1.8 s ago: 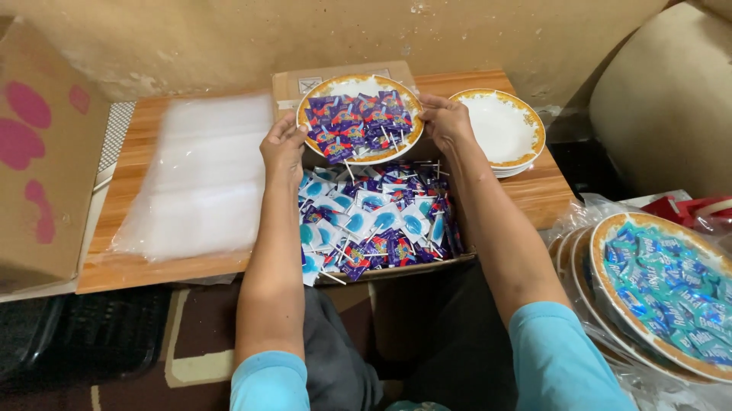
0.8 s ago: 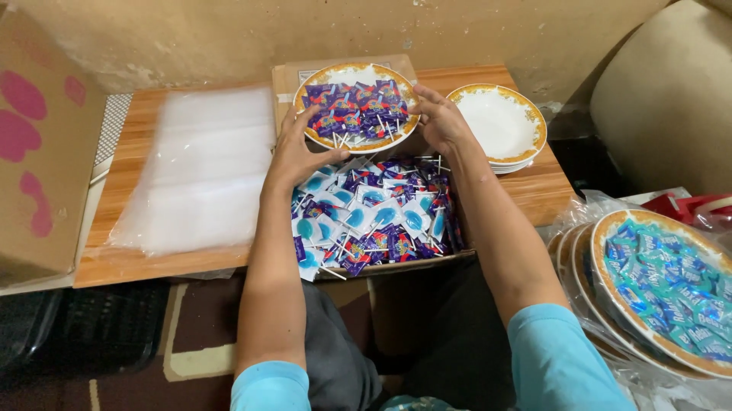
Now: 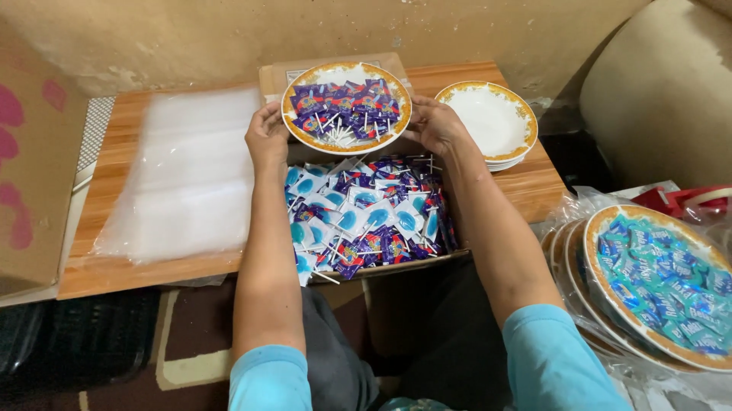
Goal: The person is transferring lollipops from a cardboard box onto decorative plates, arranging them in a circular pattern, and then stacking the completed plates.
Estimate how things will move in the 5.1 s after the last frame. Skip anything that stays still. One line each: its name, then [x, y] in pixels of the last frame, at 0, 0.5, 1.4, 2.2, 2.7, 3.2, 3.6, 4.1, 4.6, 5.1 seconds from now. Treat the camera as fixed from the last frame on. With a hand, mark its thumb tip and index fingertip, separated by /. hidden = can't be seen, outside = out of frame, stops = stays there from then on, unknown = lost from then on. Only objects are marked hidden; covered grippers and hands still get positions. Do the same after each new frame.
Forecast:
gold-rimmed plate of purple lollipops: [347, 107] [346, 107] [342, 99] [344, 100] [339, 98] [344, 84] [343, 92] [343, 94] [343, 94] [333, 89]
clear plastic bag: [347, 111] [346, 110] [344, 103] [343, 106] [338, 103] [340, 92] [340, 97] [343, 99] [341, 98] [333, 95]
left hand: [295, 121]/[276, 104] [287, 116]/[281, 109] [291, 128]/[285, 120] [287, 128]/[281, 119] [283, 128]/[279, 115] [299, 134]/[294, 114] stops
right hand: [410, 119]/[406, 96] [396, 116]/[409, 117] [405, 108]/[408, 102] [394, 120]/[398, 120] [384, 125]/[387, 109] [380, 109]/[389, 91] [376, 117]/[382, 109] [372, 139]/[377, 152] [375, 129]/[383, 143] [363, 130]/[370, 107]

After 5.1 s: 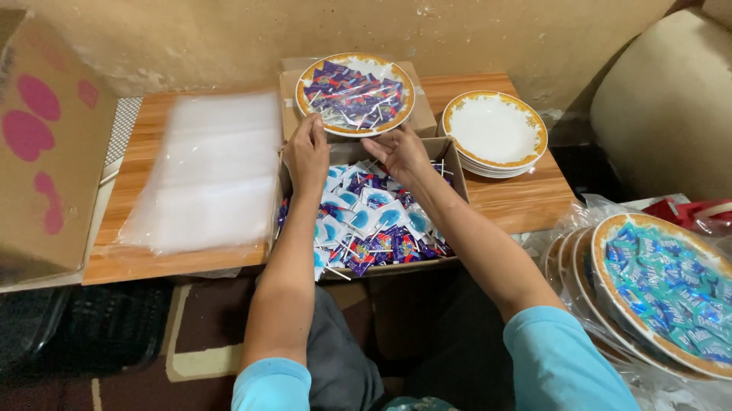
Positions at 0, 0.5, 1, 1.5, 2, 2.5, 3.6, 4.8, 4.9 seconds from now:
gold-rimmed plate of purple lollipops: [356, 95] [356, 97] [375, 93] [371, 86] [379, 103] stops
clear plastic bag: [355, 100] [355, 102] [370, 104] [370, 122] [366, 122] [367, 126] [372, 144] [381, 177] [381, 179]
left hand: [318, 121]/[321, 116] [320, 132]/[317, 117] [337, 134]/[340, 136] [318, 160]/[316, 167] [326, 167]/[322, 163] [320, 162]/[317, 162] [310, 182]/[310, 181] [324, 148]/[319, 144] [314, 130]/[309, 129]
right hand: [382, 135]/[390, 113] [383, 123]/[401, 110] [394, 119]/[415, 110] [393, 100]/[391, 103] [388, 154]/[377, 138] [429, 141]/[447, 90] [449, 170]/[448, 166] [429, 131]/[436, 124] [434, 122]/[444, 113]

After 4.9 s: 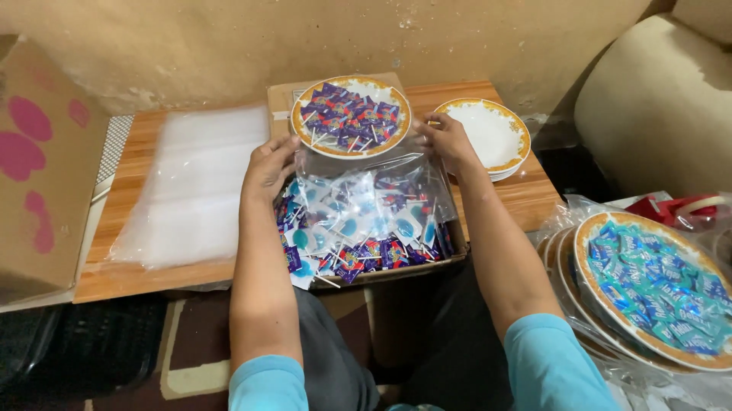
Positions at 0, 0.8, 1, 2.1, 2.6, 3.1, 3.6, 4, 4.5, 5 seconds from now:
gold-rimmed plate of purple lollipops: [351, 116] [356, 111] [350, 99] [378, 120] [373, 135] [374, 158] [382, 162] [417, 152] [582, 135] [644, 260]
clear plastic bag: [366, 183] [366, 169] [363, 161] [374, 131] [371, 137] [370, 160] [377, 167] [400, 156] [562, 139] [629, 262]
left hand: [299, 138]/[296, 137] [320, 132]/[306, 120] [314, 127]/[301, 108] [308, 101]/[314, 118] [320, 145]/[285, 125] [318, 169]/[302, 113] [321, 172]/[326, 140] [344, 152]/[353, 125] [497, 120]/[509, 97] [585, 224]/[592, 202]
right hand: [414, 127]/[424, 118] [421, 105]/[436, 86] [411, 110]/[391, 117] [435, 109]/[416, 99] [425, 130]/[409, 109] [419, 148]/[412, 98] [423, 127]/[412, 134] [457, 110]/[443, 121] [666, 91]/[638, 105] [724, 248]/[712, 242]

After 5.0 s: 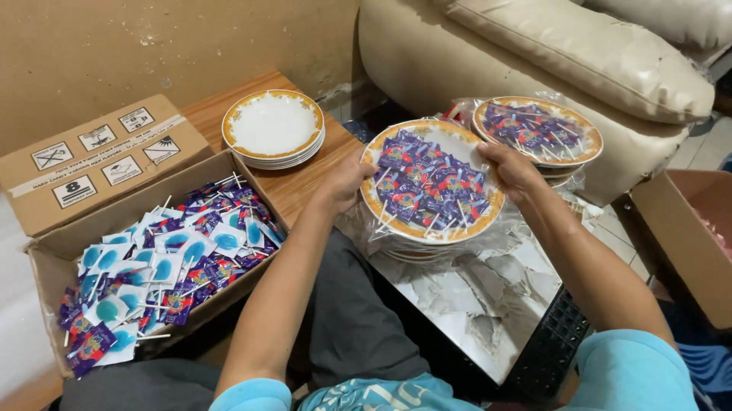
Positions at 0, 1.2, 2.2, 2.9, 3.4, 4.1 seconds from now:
empty gold-rimmed white plate: [272, 123] [272, 123] [275, 125] [266, 106] [112, 134] [117, 154]
left hand: [381, 173]/[382, 152] [307, 122]/[308, 125] [246, 139]/[234, 132] [225, 125]/[210, 109] [67, 167]/[47, 169] [70, 185]/[39, 191]
right hand: [473, 148]/[469, 147] [436, 102]/[426, 98] [301, 131]/[323, 115] [305, 121]/[319, 107] [162, 129]/[177, 108] [165, 132]/[181, 126]

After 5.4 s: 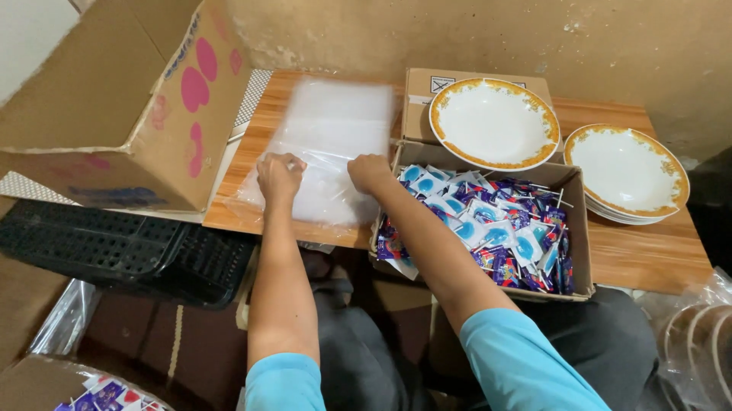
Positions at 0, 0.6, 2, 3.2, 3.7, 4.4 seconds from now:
clear plastic bag: [320, 177] [332, 79] [502, 121] [507, 105] [506, 106] [501, 104]
left hand: [300, 167]/[299, 168] [284, 114]/[277, 100] [449, 118]/[431, 95] [444, 111]/[439, 111] [468, 139]/[471, 130] [449, 122]/[455, 102]
right hand: [358, 177]/[357, 175] [417, 49]/[411, 72] [573, 129]/[574, 113] [577, 136]/[587, 120] [585, 130]/[577, 130] [548, 141]/[545, 143]

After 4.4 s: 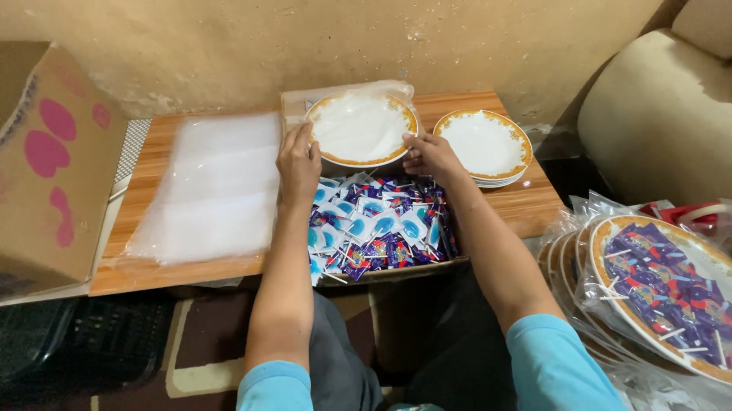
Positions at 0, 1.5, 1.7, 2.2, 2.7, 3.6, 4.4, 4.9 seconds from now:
empty gold-rimmed white plate: [361, 128] [396, 230] [392, 235] [385, 189] [384, 164] [377, 131] [370, 133] [366, 126]
clear plastic bag: [357, 116] [357, 131] [357, 130] [357, 116] [355, 111] [355, 94] stops
left hand: [314, 141]/[311, 123] [316, 148]/[304, 125] [318, 147]/[305, 123] [316, 147]/[307, 124] [319, 146]/[322, 137] [316, 139]/[312, 126] [323, 147]/[310, 123] [324, 157]/[310, 128]
right hand: [406, 140]/[408, 142] [405, 168]/[383, 154] [401, 185]/[376, 161] [418, 146]/[403, 127] [431, 135]/[425, 116] [432, 128]/[438, 110] [415, 140]/[416, 119] [417, 140]/[430, 117]

